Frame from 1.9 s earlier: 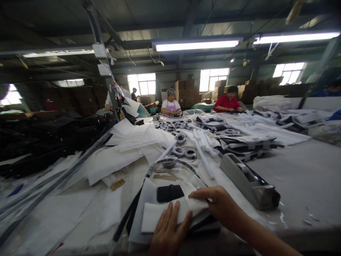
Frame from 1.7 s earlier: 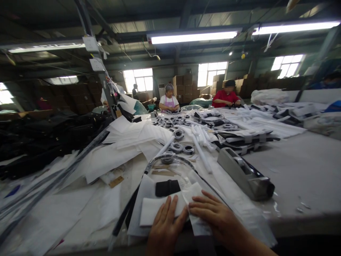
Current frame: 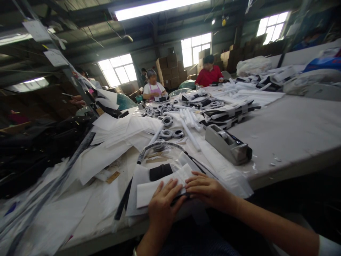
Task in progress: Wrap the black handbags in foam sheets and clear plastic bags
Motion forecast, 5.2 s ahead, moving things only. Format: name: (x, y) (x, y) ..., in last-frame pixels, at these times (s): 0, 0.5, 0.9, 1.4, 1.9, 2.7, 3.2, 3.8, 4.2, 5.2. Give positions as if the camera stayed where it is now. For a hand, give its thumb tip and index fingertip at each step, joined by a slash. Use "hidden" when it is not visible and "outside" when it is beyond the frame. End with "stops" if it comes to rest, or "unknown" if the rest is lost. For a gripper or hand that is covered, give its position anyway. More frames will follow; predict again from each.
clear plastic strip: (189, 187) (186, 185) (187, 184) (187, 184) (197, 208) (196, 213) (199, 215) (196, 207) (193, 206) (187, 186)
left hand: (182, 194)/(182, 185) (177, 192)/(181, 182) (179, 189)/(181, 180) (178, 193)/(184, 186) (178, 198)/(186, 192) (179, 199)/(187, 192) (180, 199)/(186, 191) (179, 199)/(186, 191) (178, 199)/(185, 191) (189, 203)/(184, 192)
right hand: (193, 196)/(186, 193) (186, 186)/(180, 183) (186, 185)/(181, 182) (190, 190)/(181, 184) (210, 210)/(204, 203) (199, 220)/(204, 228) (210, 217)/(195, 204) (199, 200)/(194, 201) (202, 210)/(195, 213) (198, 187)/(187, 188)

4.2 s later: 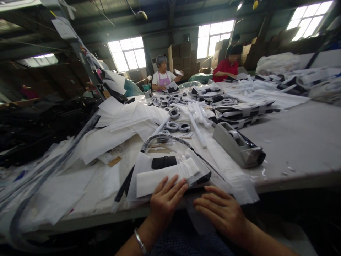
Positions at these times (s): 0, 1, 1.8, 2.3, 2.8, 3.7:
clear plastic strip: (196, 203) (190, 182) (188, 174) (187, 172) (189, 168) (185, 169)
left hand: (179, 193)/(188, 186) (191, 199)/(187, 187) (181, 185)/(183, 186) (181, 182)/(182, 182) (185, 186)/(190, 183) (182, 192)/(188, 183)
right hand: (204, 209)/(196, 210) (202, 184)/(190, 184) (194, 179)/(191, 183) (194, 177)/(192, 181) (194, 175)/(189, 176) (245, 134)/(245, 138)

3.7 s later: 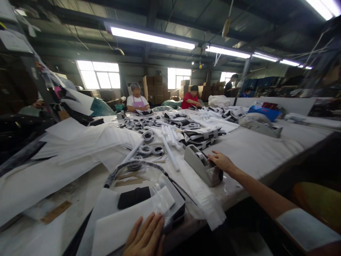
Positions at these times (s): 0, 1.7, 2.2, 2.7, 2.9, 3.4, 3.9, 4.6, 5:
clear plastic strip: (159, 201) hidden hidden hidden (158, 201) (157, 203) (155, 210) (161, 211) (161, 204)
piece of clear tape: hidden (226, 184) (227, 185) (226, 211) (217, 225) (163, 213) (161, 210) (159, 209) (159, 204)
right hand: (207, 155)/(208, 158) (227, 177)/(224, 184) (229, 184)/(227, 188) (232, 215)/(231, 217) (224, 247)/(228, 246) (167, 226)/(173, 218) (163, 210)/(164, 204) (163, 210)/(163, 196) (156, 207)/(157, 188)

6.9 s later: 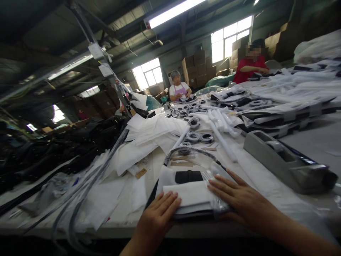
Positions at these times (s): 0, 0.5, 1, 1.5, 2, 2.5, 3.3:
black handbag wrapped in white foam: (191, 191) (191, 188) (192, 185) (192, 171) (188, 169) stops
clear plastic strip: (215, 193) (215, 188) (211, 176) (204, 159) (200, 156) stops
clear plastic strip: hidden hidden hidden (227, 180) (233, 191) (222, 188) (207, 183)
left hand: (174, 213)/(181, 200) (174, 211)/(181, 199) (173, 208)/(178, 193) (174, 198)/(173, 182) (172, 193)/(170, 177) (175, 194)/(171, 178) (172, 196)/(168, 180)
right hand: (223, 208)/(207, 187) (206, 230)/(199, 221) (195, 244)/(191, 228) (226, 220)/(213, 201) (248, 221)/(235, 220) unknown

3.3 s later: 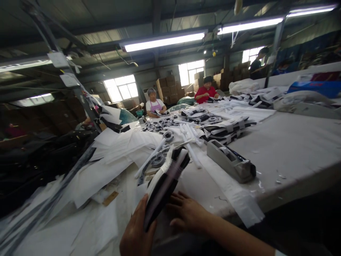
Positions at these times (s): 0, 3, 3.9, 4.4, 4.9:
black handbag wrapped in white foam: (164, 181) (175, 205) (177, 198) (177, 201) (179, 201)
clear plastic strip: (174, 167) (198, 195) (199, 186) (199, 192) (201, 190)
clear plastic strip: (181, 191) (159, 170) (166, 206) (172, 223) (174, 224)
left hand: (148, 214)/(144, 196) (165, 234)/(172, 223) (163, 233)/(170, 223) (162, 237)/(167, 221) (164, 238)/(171, 227)
right hand: (170, 227)/(163, 208) (154, 163)/(154, 160) (176, 216)/(168, 220) (180, 236)/(174, 238) (182, 242)/(175, 240)

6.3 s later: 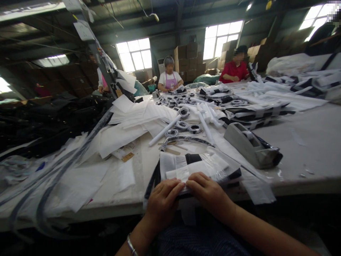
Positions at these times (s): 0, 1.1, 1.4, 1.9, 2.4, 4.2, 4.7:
clear plastic strip: (186, 188) (187, 190) (187, 191) (186, 193) (187, 209) hidden hidden
left hand: (177, 197)/(184, 185) (177, 188)/(181, 182) (182, 191)/(182, 180) stops
right hand: (189, 188)/(186, 189) (189, 193)/(184, 184) (185, 189)/(181, 184) (202, 206)/(191, 202) (195, 214)/(187, 213) unknown

